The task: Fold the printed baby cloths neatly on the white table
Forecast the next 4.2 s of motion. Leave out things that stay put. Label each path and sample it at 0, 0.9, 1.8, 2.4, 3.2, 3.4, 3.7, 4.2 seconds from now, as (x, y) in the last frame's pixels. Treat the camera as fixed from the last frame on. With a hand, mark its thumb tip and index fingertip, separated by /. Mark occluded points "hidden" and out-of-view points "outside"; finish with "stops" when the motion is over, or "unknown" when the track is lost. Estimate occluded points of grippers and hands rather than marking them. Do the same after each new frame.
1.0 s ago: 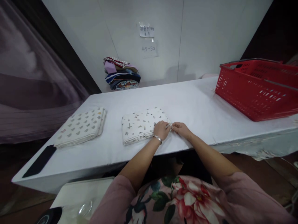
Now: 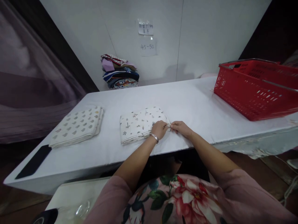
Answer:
left hand: (167, 127)/(167, 127) (168, 126)/(167, 127) (166, 123)/(165, 124) (167, 126)/(166, 127) (161, 134)/(164, 132) (143, 136)/(144, 135) (133, 139)/(134, 138) (136, 135)/(138, 137)

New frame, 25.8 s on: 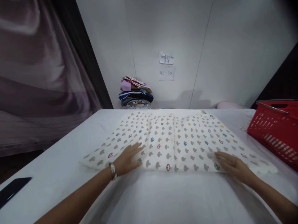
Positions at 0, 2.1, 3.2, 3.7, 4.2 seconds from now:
mushroom-print baby cloth: (173, 141) hidden (159, 175) (158, 168) (158, 172)
left hand: (139, 160)/(143, 146) (153, 150)/(154, 143) (182, 202)/(178, 185) (171, 198)/(170, 191) (176, 202)/(173, 201)

